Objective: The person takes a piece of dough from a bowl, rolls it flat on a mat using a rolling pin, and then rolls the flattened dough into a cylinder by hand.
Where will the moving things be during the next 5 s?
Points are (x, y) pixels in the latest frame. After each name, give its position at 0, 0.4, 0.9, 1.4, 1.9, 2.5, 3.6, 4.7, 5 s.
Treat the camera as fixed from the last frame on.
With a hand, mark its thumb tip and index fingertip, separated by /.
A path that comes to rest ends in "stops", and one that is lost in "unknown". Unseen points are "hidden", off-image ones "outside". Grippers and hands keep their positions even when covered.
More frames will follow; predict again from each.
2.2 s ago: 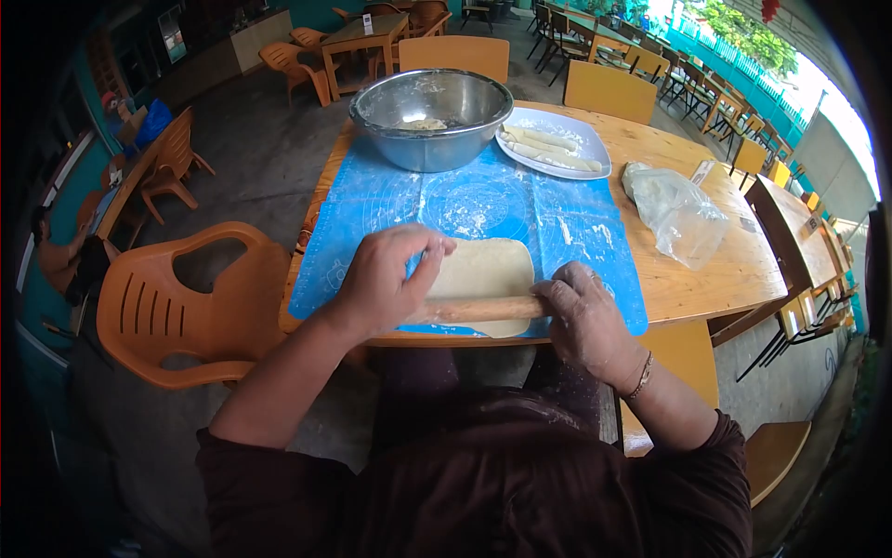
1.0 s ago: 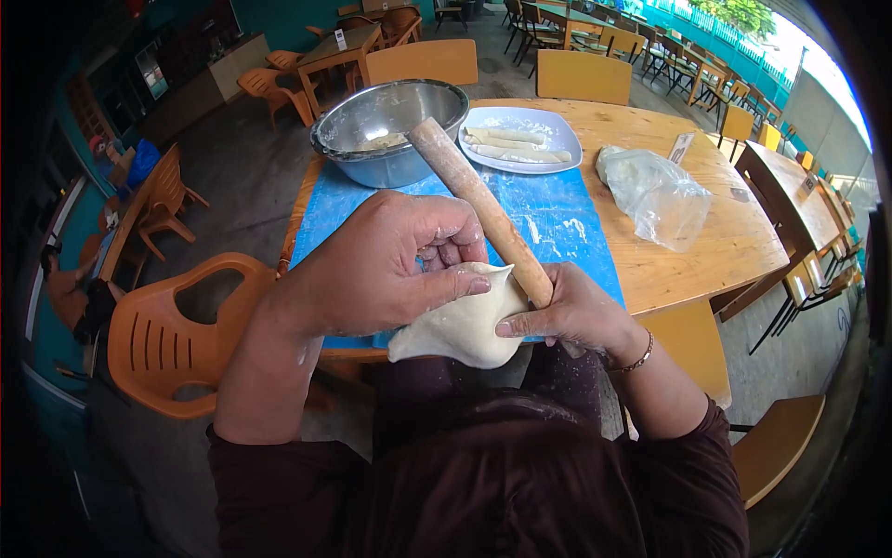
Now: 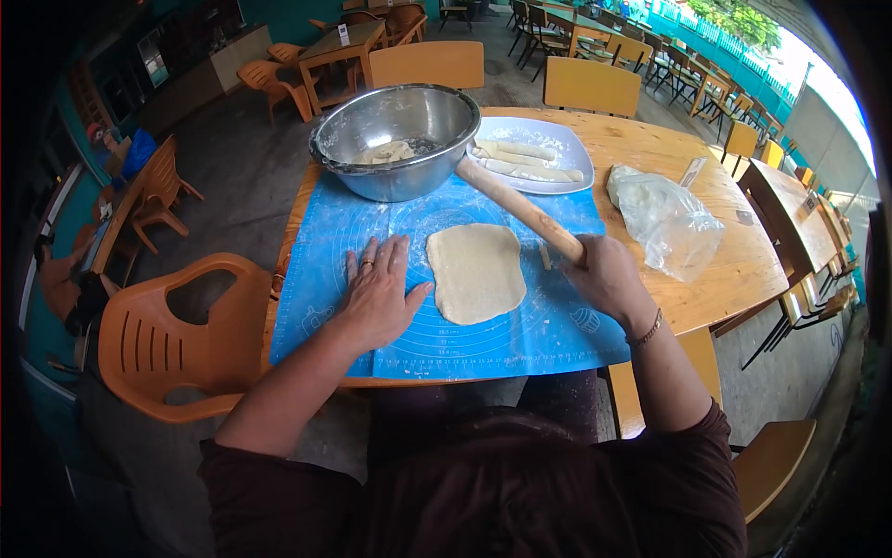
wooden rolling pin: (537, 220) (565, 270) (495, 243) (470, 284) (487, 283) (494, 305) (486, 354) (476, 278) (474, 283)
left hand: (424, 284)/(403, 240) (424, 324)/(409, 264) (406, 176)/(412, 167) (471, 237)/(452, 203) (479, 251)/(446, 222) (489, 300)/(463, 248) (456, 372)/(478, 340) (463, 258)/(425, 224) (452, 267)/(419, 228)
right hand: (559, 260)/(570, 258) (601, 296)/(594, 269) (535, 247)/(552, 237) (512, 244)/(520, 240) (502, 238)/(524, 201) (510, 281)/(531, 236) (554, 358)/(544, 322) (494, 256)/(511, 212) (498, 257)/(516, 209)

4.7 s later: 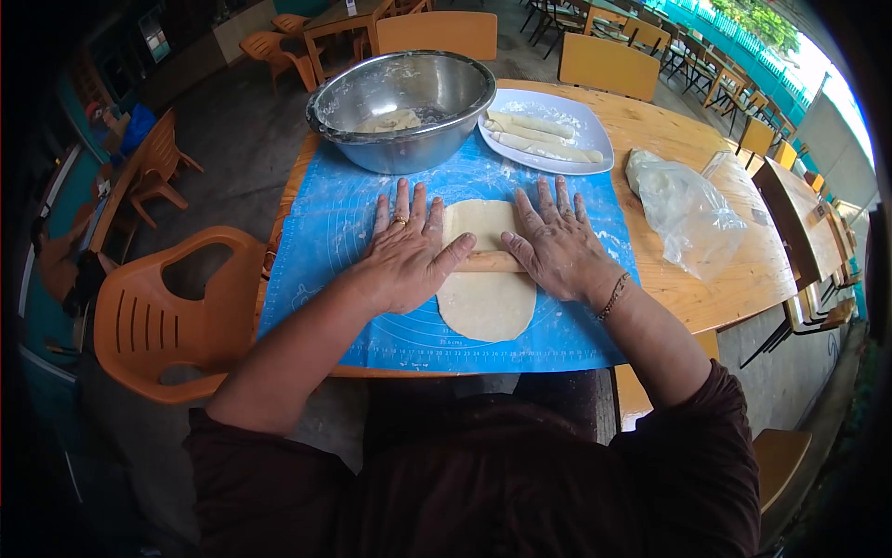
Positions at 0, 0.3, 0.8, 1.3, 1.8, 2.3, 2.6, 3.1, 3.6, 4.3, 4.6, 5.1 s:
wooden rolling pin: (485, 261) (483, 267) (476, 300) (481, 269) (479, 280) (482, 264) (499, 250) (492, 238) (489, 222) (484, 219) (486, 247) (482, 238)
left hand: (473, 240)/(431, 199) (460, 249)/(424, 204) (467, 361)/(430, 271) (473, 274)/(430, 216) (485, 313)/(443, 232) (432, 286)/(430, 264) (462, 266)/(460, 240) (469, 224)/(446, 204) (452, 190)/(431, 183) (459, 199)/(433, 187) (466, 257)/(443, 209) (461, 220)/(444, 204)
right hand: (506, 238)/(525, 191) (511, 240)/(532, 188) (514, 326)/(539, 251) (507, 243)/(534, 194) (512, 272)/(539, 216) (546, 256)/(562, 241) (573, 220)/(583, 221) (557, 200)/(556, 165) (543, 171)/(568, 131) (530, 171)/(542, 125) (530, 216)/(541, 170) (524, 204)/(533, 163)

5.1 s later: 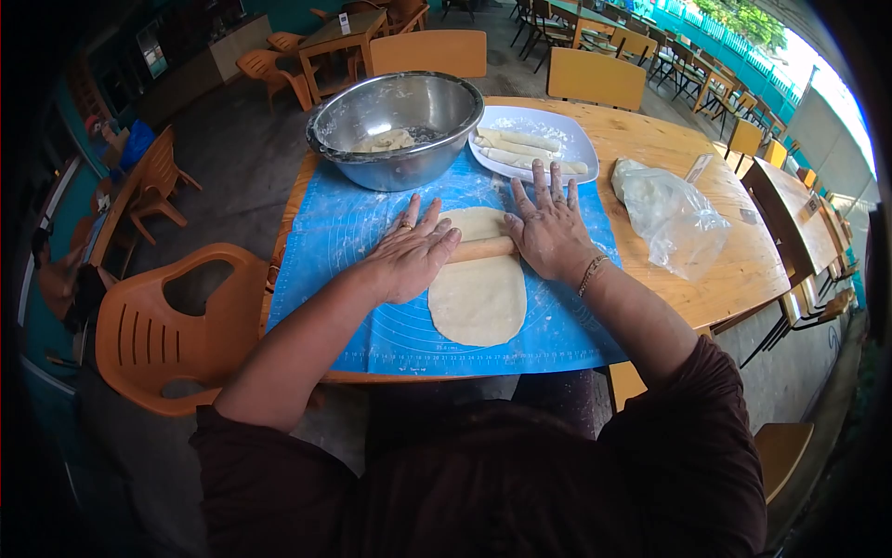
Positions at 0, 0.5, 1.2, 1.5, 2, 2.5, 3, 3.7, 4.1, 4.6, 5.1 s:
wooden rolling pin: (474, 250) (473, 291) (546, 293) (629, 234) (581, 219) (566, 227) (535, 193) (516, 267) (517, 272) (507, 293) (497, 316)
flat dough sheet: (477, 276) (477, 276) (474, 275) (475, 278) (486, 286) (501, 296) (497, 276) (491, 293) stops
left hand: (453, 233)/(437, 219) (450, 338)/(444, 280) (486, 213)/(484, 206) (493, 236)/(487, 213) (514, 246)/(501, 233) (508, 257)/(497, 251) (450, 238)/(438, 230) (495, 229)/(487, 201) (495, 246)/(479, 212) (478, 287)/(469, 246) (452, 340)/(464, 292)
right hand: (512, 216)/(520, 176) (516, 314)/(533, 249) (594, 291)/(588, 278) (652, 274)/(653, 257) (553, 302)/(561, 272) (543, 314)/(553, 306) (541, 246)/(546, 243) (539, 274)/(541, 259) (547, 240)/(568, 201) (542, 280)/(567, 240) (537, 335)/(566, 273)

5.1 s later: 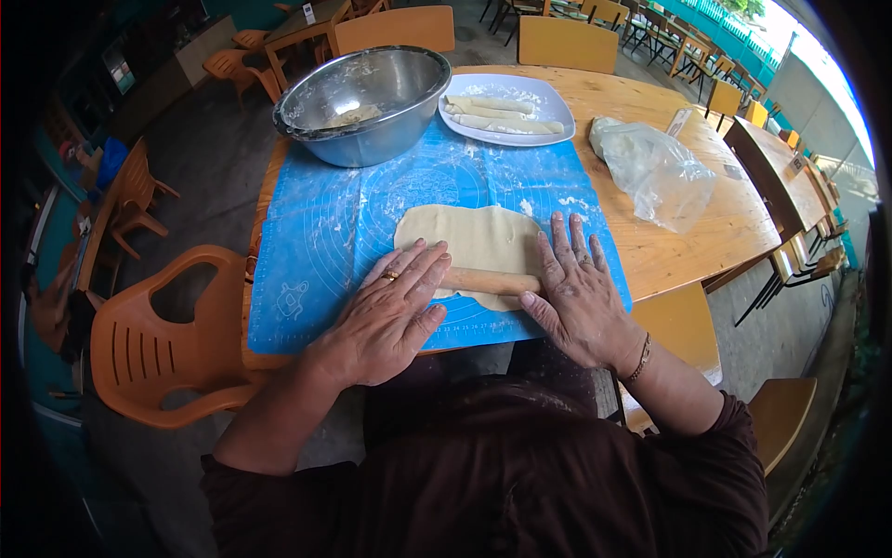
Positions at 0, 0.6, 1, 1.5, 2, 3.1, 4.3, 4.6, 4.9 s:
wooden rolling pin: (481, 280) (471, 311) (467, 304) (463, 259) (462, 280) (484, 261) (478, 206) (480, 203) (479, 230)
left hand: (435, 309)/(444, 258) (417, 367)/(438, 318) (402, 320)/(417, 288) (390, 236)/(391, 215) (435, 225)/(413, 181) (436, 280)/(432, 258) (447, 160)/(439, 161) (459, 153)/(444, 157) (462, 216)/(442, 171)
right hand: (525, 297)/(550, 231) (538, 352)/(533, 286) (562, 320)/(530, 289) (490, 212)/(489, 205) (469, 193)/(487, 168) (543, 286)/(537, 251) (541, 183)/(556, 168) (541, 175)/(556, 166) (522, 222)/(552, 174)

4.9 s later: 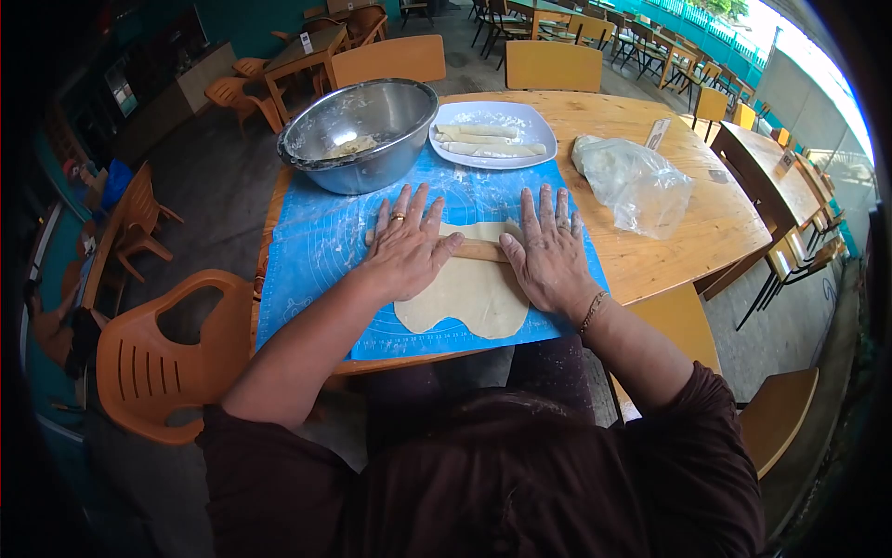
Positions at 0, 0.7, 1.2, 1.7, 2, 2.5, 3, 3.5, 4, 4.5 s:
wooden rolling pin: (467, 248) (467, 229) (455, 283) (463, 234) (459, 252) (547, 188) (533, 195) (507, 211) (487, 205) (472, 217)
left hand: (451, 236)/(432, 196) (465, 206)/(426, 175) (453, 350)/(421, 276) (457, 224)/(425, 190) (449, 255)/(426, 225) (431, 213)/(433, 202) (458, 234)/(452, 212) (485, 294)/(484, 246) (467, 302)/(449, 247) (404, 308)/(396, 284)
right hand: (507, 239)/(533, 192) (499, 205)/(531, 173) (506, 332)/(528, 262) (489, 219)/(514, 180) (504, 256)/(497, 232) (595, 208)/(594, 200) (573, 211)/(569, 195) (553, 224)/(547, 205) (530, 219)/(527, 199) (530, 232)/(516, 206)

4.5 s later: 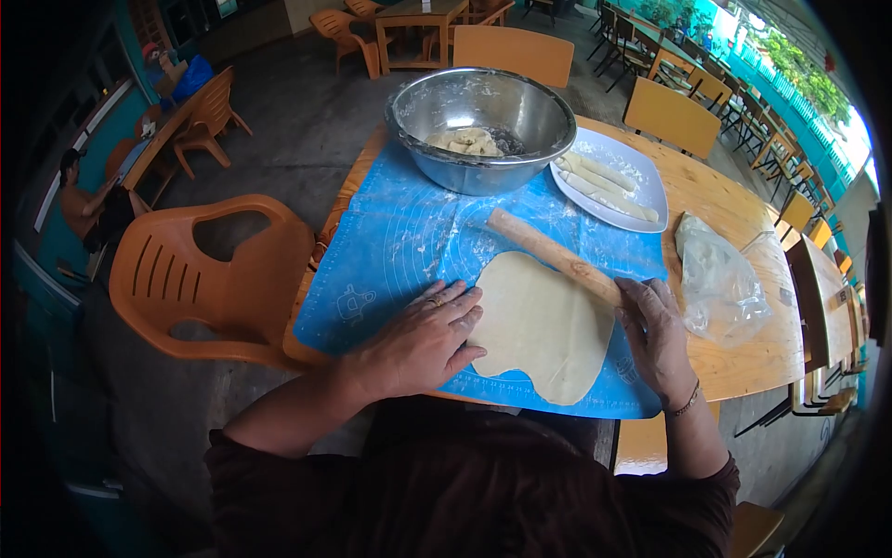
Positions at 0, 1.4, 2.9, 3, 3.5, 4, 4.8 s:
wooden rolling pin: (571, 266) (527, 343) (640, 277) stops
flat dough sheet: (537, 324) (537, 324) (537, 324) (537, 324) (536, 324) (548, 336) (567, 212)
left hand: (478, 344)/(476, 314) (496, 350)/(515, 345) (524, 281)/(523, 240) (512, 274)/(512, 234) (525, 274)/(516, 255) (576, 275)/(569, 260) (538, 99)/(536, 99)
right hand: (625, 312)/(623, 282) (572, 368)/(574, 356) (604, 298)/(606, 277) (601, 297)/(604, 277) (600, 298)/(605, 286) (579, 330)/(595, 302) (619, 184)/(611, 173)

